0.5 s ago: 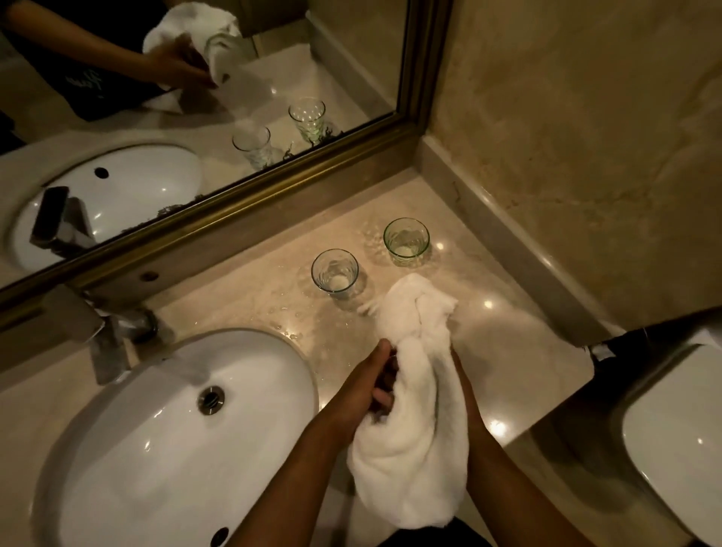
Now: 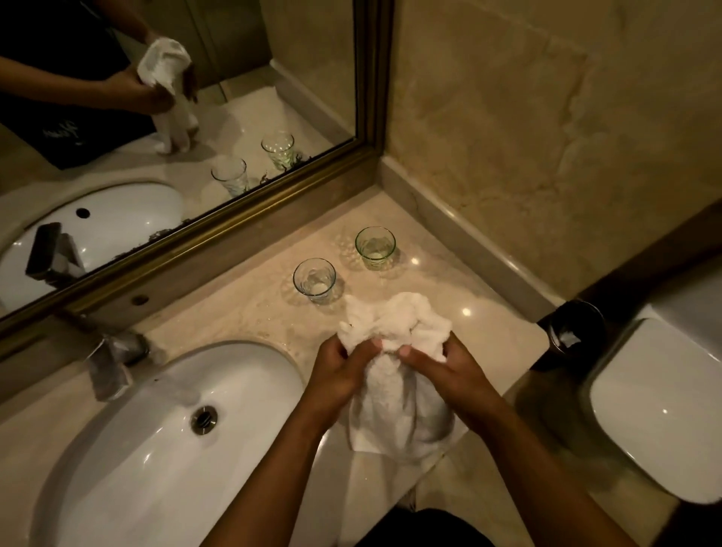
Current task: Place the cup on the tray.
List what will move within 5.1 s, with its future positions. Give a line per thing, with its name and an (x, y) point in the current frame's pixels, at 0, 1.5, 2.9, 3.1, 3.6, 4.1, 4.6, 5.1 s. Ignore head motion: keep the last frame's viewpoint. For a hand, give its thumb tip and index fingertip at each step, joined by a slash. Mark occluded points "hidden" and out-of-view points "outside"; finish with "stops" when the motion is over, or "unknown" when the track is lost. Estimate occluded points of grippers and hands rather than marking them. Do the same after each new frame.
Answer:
white towel: (397, 372) (408, 366) (428, 370) stops
clear drinking glass: (316, 281) (316, 281) (316, 281) (316, 281) (316, 281) (322, 278) (302, 298) (205, 417)
green-tinted drinking glass: (376, 248) (376, 248) (376, 248) (376, 248) (376, 248) (377, 244) (363, 260) (268, 355)
left hand: (379, 337)/(380, 329) (306, 355)/(351, 357) (380, 410)/(364, 389) (330, 384)/(316, 373) (306, 321)/(272, 293) (340, 294)/(304, 256) (317, 318)/(282, 282) (232, 437)/(187, 400)
right hand: (404, 344)/(409, 319) (462, 291)/(449, 276) (441, 343)/(443, 318) (407, 348)/(408, 326) (363, 293)/(389, 262) (362, 262)/(393, 225) (350, 284)/(371, 241) (260, 390)/(273, 325)

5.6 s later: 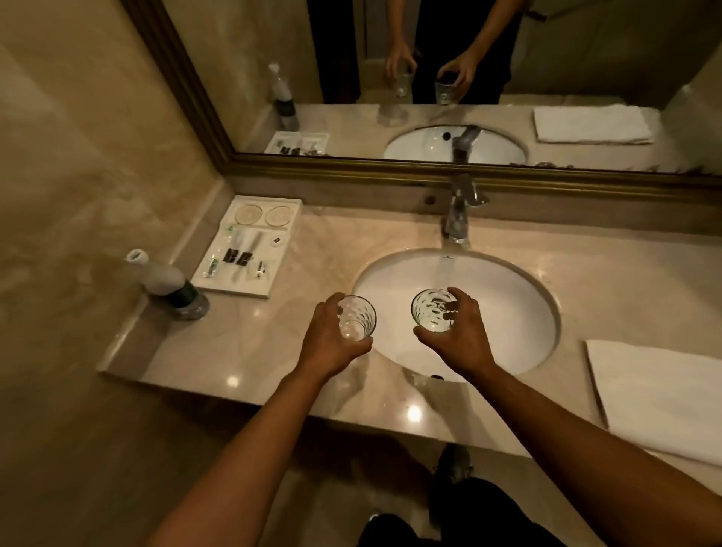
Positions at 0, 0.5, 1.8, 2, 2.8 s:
clear drinking glass: (355, 319) (271, 305) (232, 212) stops
green-tinted drinking glass: (434, 311) (344, 292) (269, 208) (268, 209) (262, 217)
left hand: (366, 342)/(339, 297) (288, 318)/(254, 283) (223, 214)/(213, 187) (224, 212)/(214, 184) (226, 218)/(216, 186)
right hand: (411, 334)/(443, 291) (328, 312)/(350, 265) (248, 210)/(263, 182) (243, 209)/(260, 183) (239, 219)/(261, 191)

